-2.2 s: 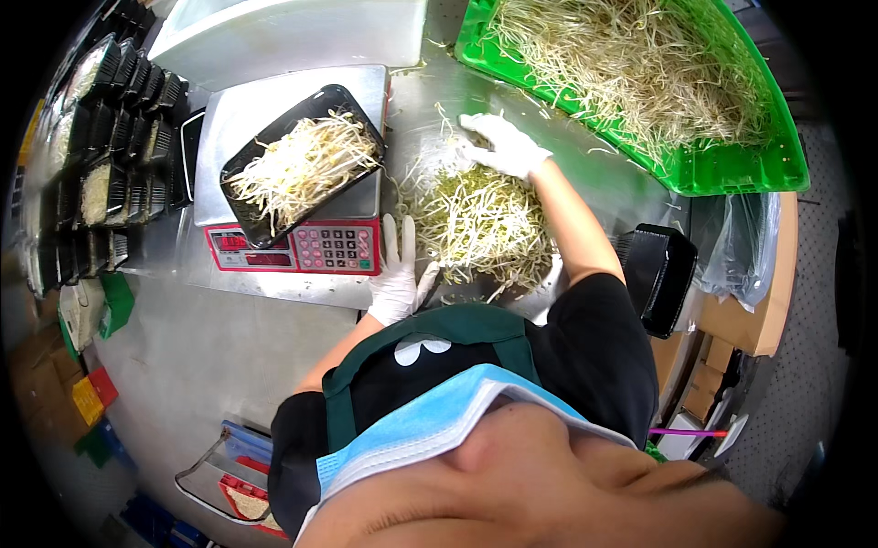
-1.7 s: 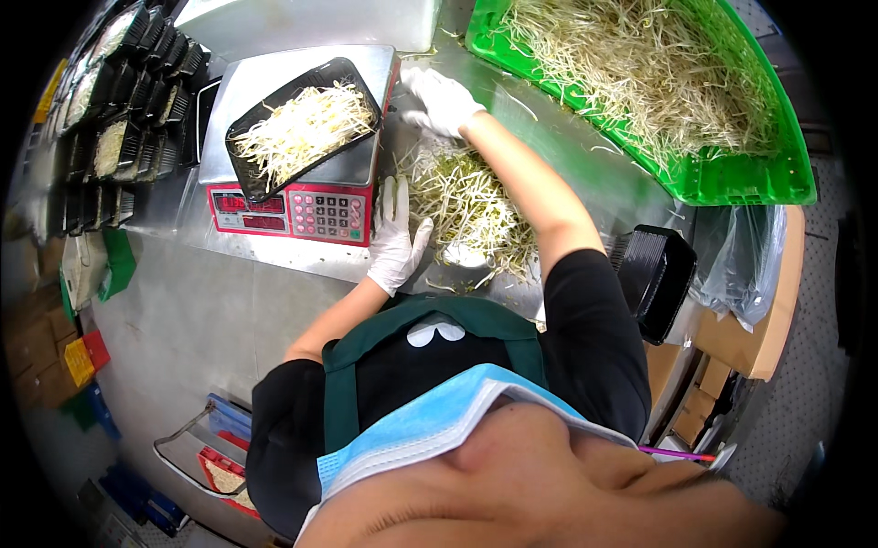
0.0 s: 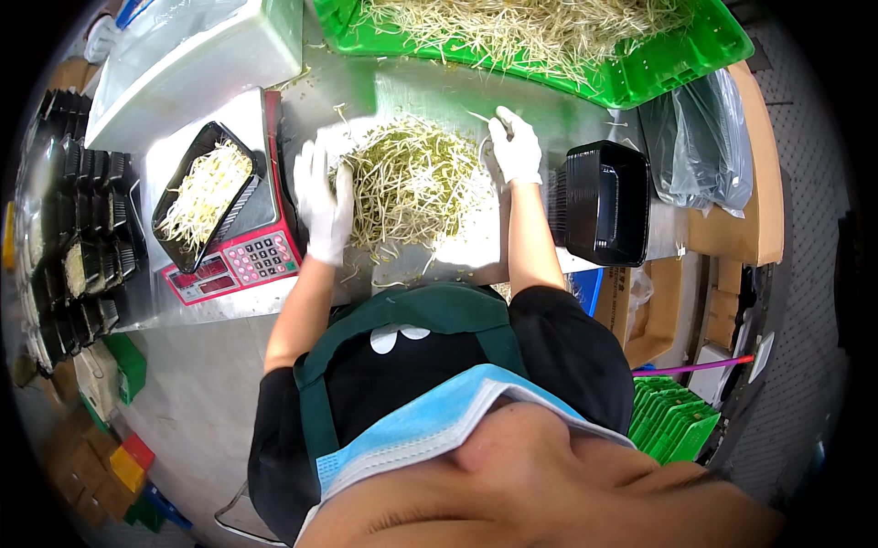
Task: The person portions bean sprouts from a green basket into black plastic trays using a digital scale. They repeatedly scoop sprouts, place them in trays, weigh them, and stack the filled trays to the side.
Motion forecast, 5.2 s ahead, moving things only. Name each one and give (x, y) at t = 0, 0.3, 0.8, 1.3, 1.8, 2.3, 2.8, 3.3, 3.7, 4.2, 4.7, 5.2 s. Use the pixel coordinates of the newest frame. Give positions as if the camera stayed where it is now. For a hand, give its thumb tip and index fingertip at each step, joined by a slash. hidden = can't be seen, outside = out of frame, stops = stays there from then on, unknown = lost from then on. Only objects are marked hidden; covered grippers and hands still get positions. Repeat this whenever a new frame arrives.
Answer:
left hand: (347, 169)/(319, 140) (392, 133)/(383, 108) (402, 160)/(376, 117) (376, 211)/(340, 156) (377, 173)/(381, 145) (392, 233)/(367, 182) (387, 292)/(360, 222) (367, 185)/(324, 152) (382, 236)/(377, 194) (367, 230)/(342, 195) (398, 209)/(383, 170) (411, 225)/(417, 193)
right hand: (500, 118)/(515, 106) (575, 93)/(609, 109) (505, 113)/(521, 104) (392, 143)/(397, 114) (423, 183)/(410, 139) (439, 230)/(451, 179) (482, 220)/(508, 152) (411, 153)/(417, 105) (418, 246)/(410, 203) (466, 240)/(482, 181) (437, 181)/(452, 139) (420, 239)/(417, 192)

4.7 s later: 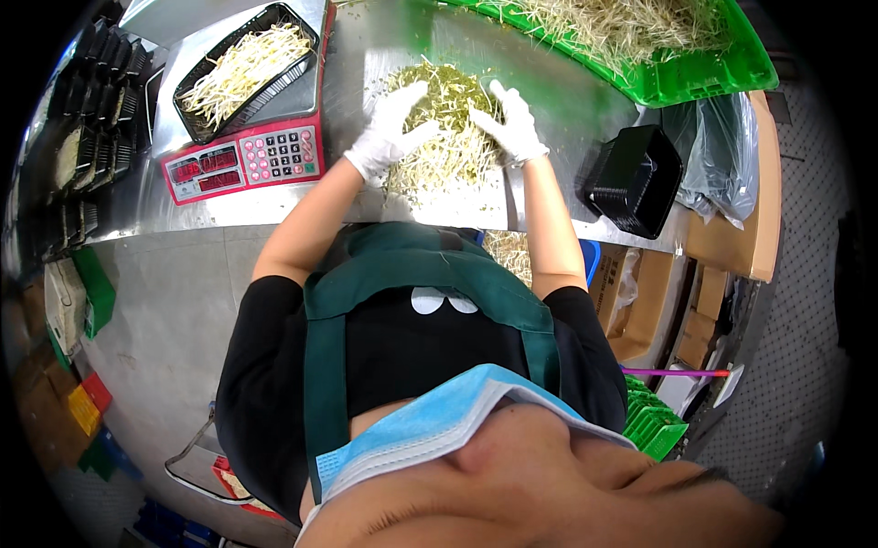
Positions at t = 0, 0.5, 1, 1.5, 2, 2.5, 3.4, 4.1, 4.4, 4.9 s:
blue plastic basket: (528, 260) (528, 260) (528, 260) (528, 260) (528, 260) (528, 260) (528, 260) (537, 309) (537, 307) (578, 275)
small pile of sprouts and green husks: (442, 130) (442, 123) (442, 124) (437, 116) (438, 118) (448, 121) (466, 162) (522, 326) (522, 326) hidden
left hand: (434, 136)/(428, 96) (444, 154)/(460, 121) (418, 180)/(423, 146) (441, 184)/(436, 168) (423, 207)/(427, 149) (438, 68)/(426, 54) (446, 189)/(452, 112) (540, 264)/(565, 250) (475, 117)/(477, 80) (476, 119)/(494, 78)
right hand: (472, 124)/(492, 91) (451, 168)/(457, 123) (454, 192)/(468, 163) (423, 185)/(443, 129) (554, 139)/(554, 106) (657, 179)/(672, 175) (451, 113)/(449, 99) (560, 357)/(562, 351) (590, 331)/(595, 324) (706, 78)/(736, 56)

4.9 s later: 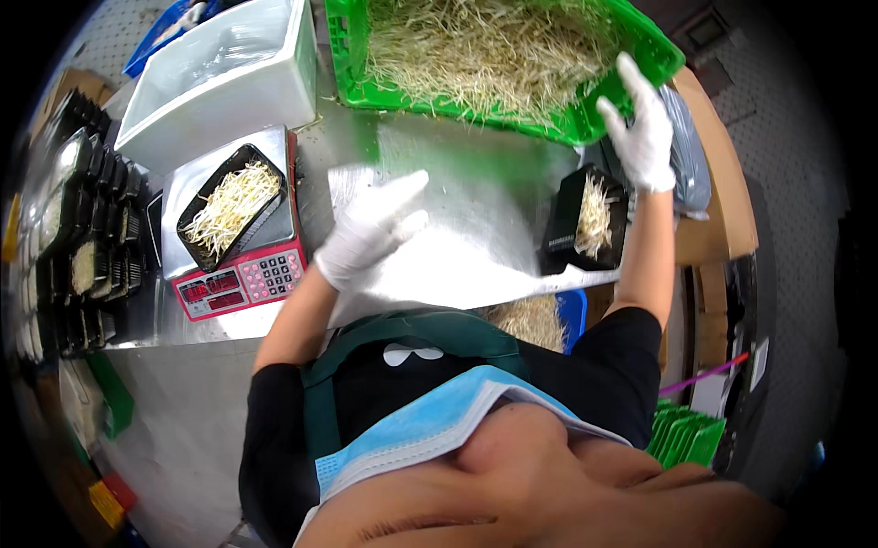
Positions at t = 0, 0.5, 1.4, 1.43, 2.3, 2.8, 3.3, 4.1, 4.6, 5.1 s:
black plastic tray: (593, 216) (593, 216) (593, 216) (593, 216) (593, 216) (593, 216) (593, 216) (578, 250) stops
green plastic crate: (491, 58) (484, 37) (477, 52) (477, 51) (488, 85) (499, 33) (579, 44) stops
large heap of bean sprouts: (487, 55) (485, 41) (472, 53) (473, 52) (447, 222) (460, 157) (466, 142) (465, 154) (450, 159) (452, 156)
left hand: (418, 221)/(423, 181) outside outside outside (339, 122)/(364, 81) outside (523, 262)/(553, 218) (397, 241)/(423, 233) (409, 298)/(422, 267) (380, 303)/(369, 264)
right hand: (604, 99)/(621, 61) (608, 10)/outside (607, 19)/(601, 3) (607, 20)/(602, 4) (555, 163)/(552, 148) (549, 186)/(551, 138) (554, 224)/(568, 152) (548, 286)/(565, 265) (434, 292)/(459, 254) (402, 233)/(428, 167)

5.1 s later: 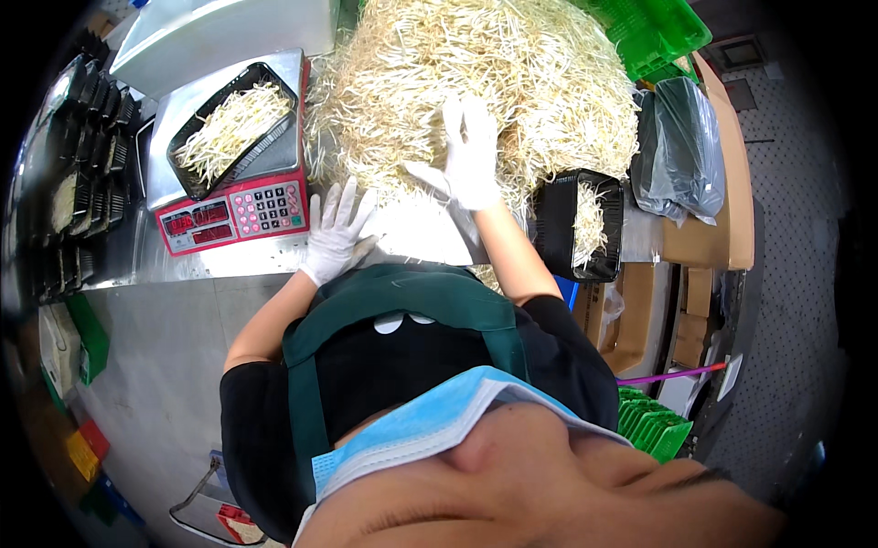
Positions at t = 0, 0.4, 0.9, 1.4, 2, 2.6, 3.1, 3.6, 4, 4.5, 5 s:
black plastic tray: (233, 132) (233, 132) (233, 132) (233, 132) (233, 132) (241, 142) (238, 145) (242, 141) (250, 137) (256, 121) (251, 121)
large heap of bean sprouts: (473, 96) (481, 75) (483, 84) (454, 80) stops
left hand: (375, 237)/(369, 194) (444, 135)/(439, 93) (394, 112)/(398, 66) (397, 207)/(390, 163) (190, 185)/(138, 171) (193, 170)/(195, 138) (189, 164)/(195, 145) (198, 181)/(200, 141) (203, 180)/(201, 142) (206, 152)/(206, 113) (198, 108)/(190, 83)
right hand: (411, 165)/(451, 100) (416, 25)/outside (377, 12)/outside (445, 229)/(486, 193) (420, 141)/(419, 87) (422, 29)/outside (416, 29)/outside (429, 30)/outside outside (340, 49)/outside (240, 151)/(219, 116)

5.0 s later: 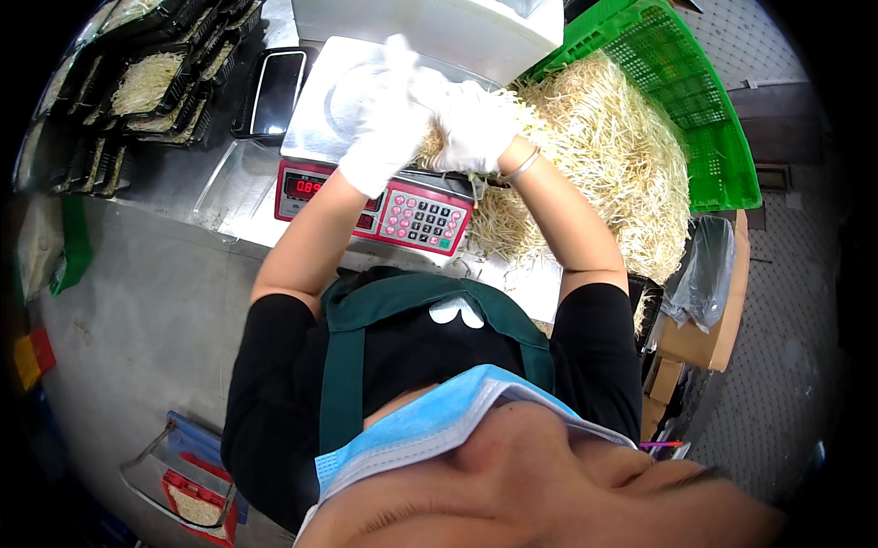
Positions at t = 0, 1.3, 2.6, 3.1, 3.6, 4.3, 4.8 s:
left hand: (446, 96)/(419, 54) (387, 127)/(390, 45) (457, 149)/(489, 83) (360, 132)/(341, 87) (445, 159)/(466, 98) (212, 158)/(152, 167) (151, 246)/(164, 227)
right hand: (433, 155)/(425, 106) (585, 194)/(591, 143) (630, 307)/(649, 296) (535, 176)/(572, 152) (559, 218)/(584, 191) (498, 252)/(556, 221) (547, 220)/(607, 203)

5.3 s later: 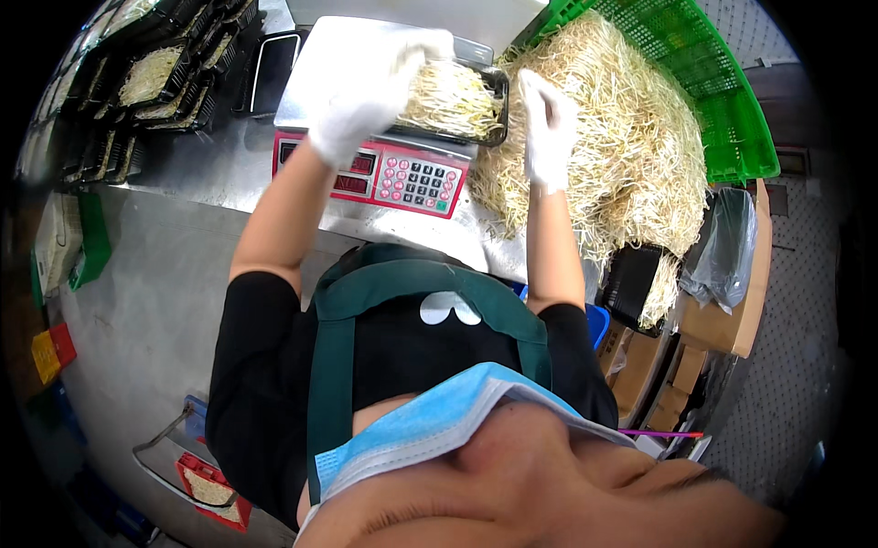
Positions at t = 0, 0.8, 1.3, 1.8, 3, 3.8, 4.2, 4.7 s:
black plastic tray: (439, 101) (428, 89) (429, 96) (382, 113) hidden hidden hidden hidden
black plastic tray: (656, 290) (656, 290) (656, 290) (656, 290) (656, 292) (695, 277) (465, 128) (461, 110)
left hand: (415, 63)/(443, 46) (392, 52)/(407, 9) (370, 72)/(370, 71) (354, 107)/(366, 118) (306, 35)/(261, 25) (444, 192)/(448, 147) (443, 150)/(437, 50) (455, 119)/(455, 46)
right hand: (525, 92)/(525, 82) (453, 75)/(483, 43) (477, 98)/(489, 78) (467, 144)/(460, 145) (638, 306)/(648, 306) (657, 289)/(666, 294) (472, 177)/(470, 162) (505, 138)/(539, 99)

